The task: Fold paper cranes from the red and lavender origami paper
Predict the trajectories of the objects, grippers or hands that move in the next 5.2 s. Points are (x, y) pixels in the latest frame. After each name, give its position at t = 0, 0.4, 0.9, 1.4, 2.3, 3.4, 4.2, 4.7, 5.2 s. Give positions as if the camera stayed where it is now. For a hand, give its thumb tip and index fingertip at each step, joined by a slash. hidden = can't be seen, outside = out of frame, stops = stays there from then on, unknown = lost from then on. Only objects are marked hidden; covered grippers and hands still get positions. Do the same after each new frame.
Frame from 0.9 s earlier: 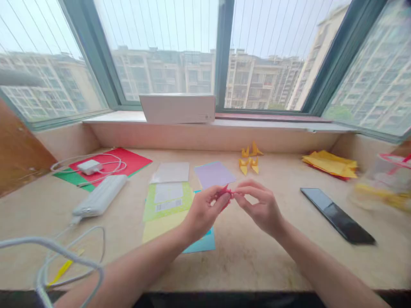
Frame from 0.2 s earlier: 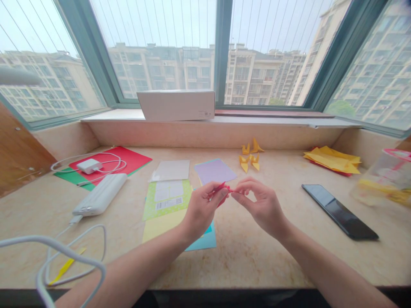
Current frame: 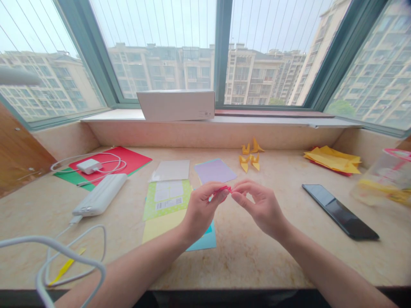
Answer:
red paper crane: (225, 189) (227, 191) (227, 192) (223, 189) (229, 196) (229, 201) (227, 199) (227, 192) (226, 190)
left hand: (228, 191)/(231, 191) (226, 193)/(233, 191) (228, 193)/(233, 191) (226, 186)/(228, 186) (236, 194)/(235, 203) (240, 196)/(238, 206) (237, 195)/(235, 204) (235, 196)/(236, 196) (233, 192)/(234, 198)
right hand: (233, 195)/(232, 196) (233, 197)/(230, 197) (235, 196)/(233, 196) (236, 191)/(235, 188) (238, 189)/(235, 189) (236, 194)/(236, 201) (234, 192)/(232, 196) (241, 183)/(239, 187) (240, 192)/(235, 185)

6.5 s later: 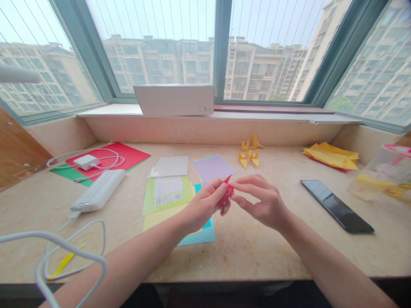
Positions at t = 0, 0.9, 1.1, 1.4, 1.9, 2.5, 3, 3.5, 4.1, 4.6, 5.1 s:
right hand: (235, 198)/(228, 189) (239, 194)/(235, 192) (238, 193)/(235, 192) (239, 192)/(233, 191) (238, 191)/(233, 192) (234, 191)/(234, 195) (232, 190)/(231, 191) (236, 188)/(234, 189) (231, 190)/(229, 193) (234, 187)/(234, 182) (231, 188)/(230, 185)

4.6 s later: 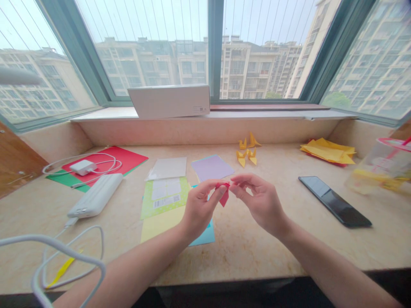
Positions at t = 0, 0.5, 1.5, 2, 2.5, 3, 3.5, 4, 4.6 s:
red paper crane: (223, 192) (222, 192) (222, 196) (219, 196) (220, 196) (221, 187) (225, 189) (227, 183) (228, 184)
left hand: (226, 188)/(229, 186) (225, 187)/(227, 186) (227, 187)/(227, 190) (226, 183)/(224, 190) (225, 183)/(224, 191) (229, 187)/(229, 186) (234, 190)/(233, 192) (233, 190)/(234, 193) (232, 188)/(238, 193)
right hand: (232, 187)/(231, 182) (229, 188)/(228, 186) (231, 188)/(229, 193) (230, 184)/(226, 188) (229, 185)/(227, 189) (231, 183)/(228, 187) (231, 181)/(228, 186) (238, 174)/(231, 178) (235, 178)/(230, 182)

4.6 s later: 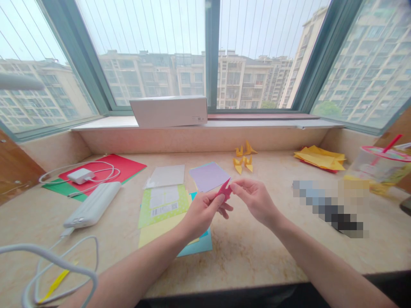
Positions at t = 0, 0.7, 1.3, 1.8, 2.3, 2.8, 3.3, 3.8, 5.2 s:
red paper crane: (225, 191) (229, 197) (230, 196) (229, 196) (215, 193) (220, 192) (225, 189) stops
left hand: (228, 195)/(234, 200) (229, 202)/(234, 209) (232, 202)/(234, 216) (229, 197)/(236, 208) (217, 185)/(224, 198) (220, 187)/(218, 193) (219, 187)/(217, 187) (217, 185)/(215, 185) (216, 183)/(213, 191)
right hand: (231, 185)/(227, 189) (235, 183)/(234, 188) (238, 178)/(234, 188) (245, 172)/(239, 182) (221, 201)/(214, 192) (223, 197)/(220, 193) (234, 183)/(233, 176) (235, 181)/(233, 175) (235, 185)/(232, 187)

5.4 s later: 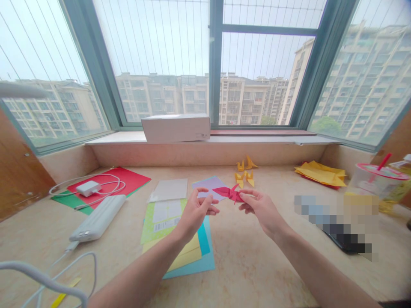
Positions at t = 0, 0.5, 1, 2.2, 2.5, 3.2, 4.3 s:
red paper crane: (232, 195) (220, 201) (221, 204) (229, 196) (224, 200) (233, 207) (233, 207)
left hand: (216, 195)/(210, 193) (220, 202)/(219, 202) (218, 199)/(219, 203) (216, 194)/(217, 208) (227, 205)/(225, 214) (235, 219)/(231, 225) (235, 217)/(234, 222)
right hand: (238, 193)/(237, 193) (224, 205)/(224, 198) (225, 204)/(222, 200) (236, 197)/(234, 200) (231, 203)/(227, 206) (237, 194)/(237, 204) (236, 195)/(236, 205)

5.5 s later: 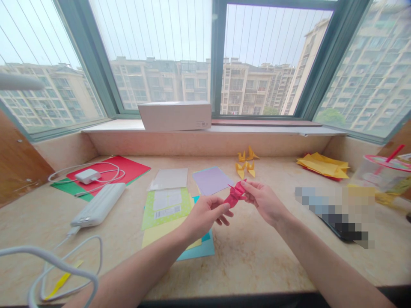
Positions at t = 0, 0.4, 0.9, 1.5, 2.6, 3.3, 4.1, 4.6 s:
red paper crane: (236, 193) (237, 194) (233, 192) (230, 189) hidden (264, 168) stops
left hand: (234, 204)/(230, 212) (235, 208)/(231, 219) (232, 204)/(231, 213) (228, 201)/(228, 214) (216, 194)/(214, 205) (206, 189)/(208, 187) (204, 193)/(201, 204) (206, 192)/(202, 204)
right hand: (241, 182)/(238, 191) (241, 182)/(240, 191) (241, 180)/(237, 188) (235, 188)/(233, 190) unknown

